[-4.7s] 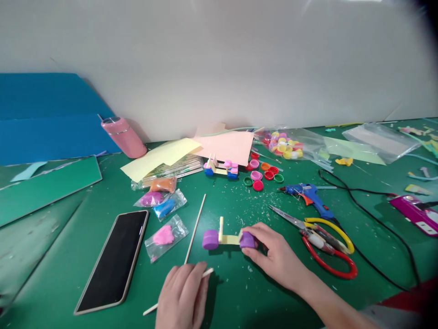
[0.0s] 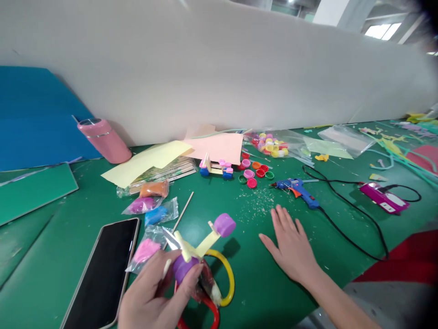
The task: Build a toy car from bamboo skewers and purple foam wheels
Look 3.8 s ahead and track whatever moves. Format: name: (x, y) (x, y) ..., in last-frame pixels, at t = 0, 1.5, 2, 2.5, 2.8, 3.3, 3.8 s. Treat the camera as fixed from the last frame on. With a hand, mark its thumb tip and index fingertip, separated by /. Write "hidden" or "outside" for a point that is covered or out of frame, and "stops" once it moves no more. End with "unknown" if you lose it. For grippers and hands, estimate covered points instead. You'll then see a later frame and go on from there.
yellow toy car with purple wheels: (204, 245) hidden hidden (189, 235) (225, 234) (245, 237) (233, 225)
scissors with red and yellow handles: (200, 279) (200, 279) (190, 270) (275, 226) (286, 213) (288, 208) (288, 208)
bamboo skewer: (166, 270) hidden hidden (147, 265) (193, 252) (219, 241) (163, 267)
right hand: (261, 234)/(272, 211) (306, 261)/(300, 241) (204, 286)/(198, 248) (285, 229)/(270, 215) (300, 208)/(283, 201) (256, 246)/(245, 221) (240, 234)/(238, 225)

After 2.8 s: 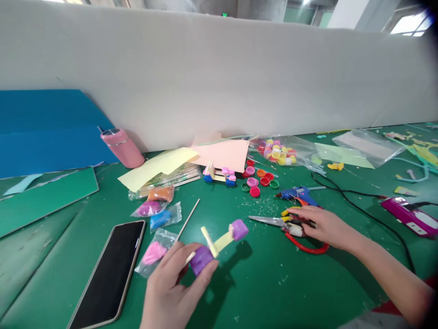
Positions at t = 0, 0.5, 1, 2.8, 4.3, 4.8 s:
yellow toy car with purple wheels: (220, 245) (240, 250) (232, 235) (236, 246) (226, 240) (227, 239)
bamboo skewer: (188, 260) (214, 252) (158, 273) hidden hidden (243, 296)
left hand: (212, 260)/(205, 253) (231, 259)/(230, 248) (188, 259)/(190, 254) unknown
right hand: (305, 222)/(288, 212) (252, 260)/(243, 232) (238, 245)/(237, 234) (245, 256)/(241, 240) (233, 249)/(230, 234) (259, 298)/(242, 250)

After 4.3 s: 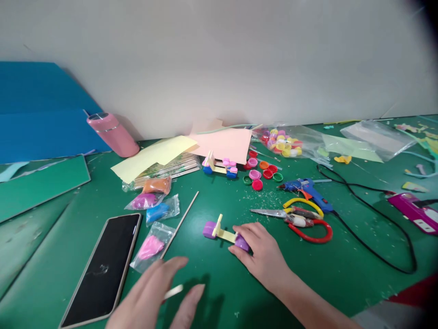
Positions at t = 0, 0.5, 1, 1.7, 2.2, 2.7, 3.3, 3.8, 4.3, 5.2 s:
bamboo skewer: hidden (244, 298) (238, 278) (188, 268) (193, 304) (207, 287) (279, 285) (287, 286) (277, 248) (273, 250)
right hand: (233, 246)/(231, 230) (265, 311)/(245, 254) (329, 217)/(294, 203) (272, 248)/(269, 219) (239, 254)/(243, 250) (257, 269)/(247, 254) (281, 251)/(269, 232) (265, 269)/(265, 289) (265, 248)/(256, 244) (259, 247)/(253, 252)

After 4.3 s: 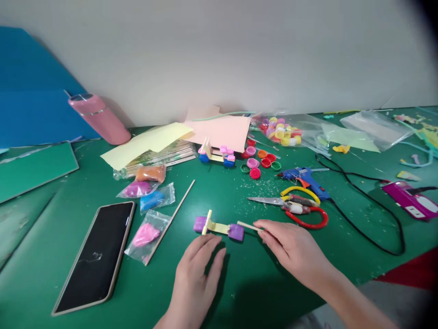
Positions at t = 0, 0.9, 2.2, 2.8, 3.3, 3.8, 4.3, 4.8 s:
left hand: (222, 252)/(225, 242) (228, 246)/(229, 229) stops
right hand: (261, 234)/(252, 230) (255, 233)/(249, 238) (254, 235)/(248, 239) (253, 235)/(245, 238) (252, 236)/(246, 239) (252, 236)/(246, 239) (251, 235)/(247, 241) (251, 235)/(249, 243)

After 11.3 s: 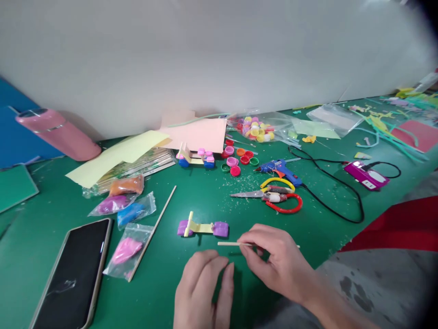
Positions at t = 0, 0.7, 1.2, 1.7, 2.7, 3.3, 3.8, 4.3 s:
scissors with red and yellow handles: (270, 195) (270, 195) (270, 195) (270, 195) (269, 196) (276, 247) (268, 261) (270, 268)
bamboo skewer: (259, 245) (259, 251) (261, 251) (259, 250) (237, 216) (225, 199) (251, 215) (266, 221)
left hand: (227, 268)/(233, 267) (218, 263)/(223, 241) (220, 262)/(230, 246) (223, 260)/(229, 267) unknown
right hand: (245, 249)/(238, 256) (241, 258)/(232, 260) (236, 257)/(230, 261) (235, 259)/(230, 262) (284, 202)/(269, 189) (284, 270)/(269, 231) (275, 280)/(259, 235) (274, 284)/(261, 239)

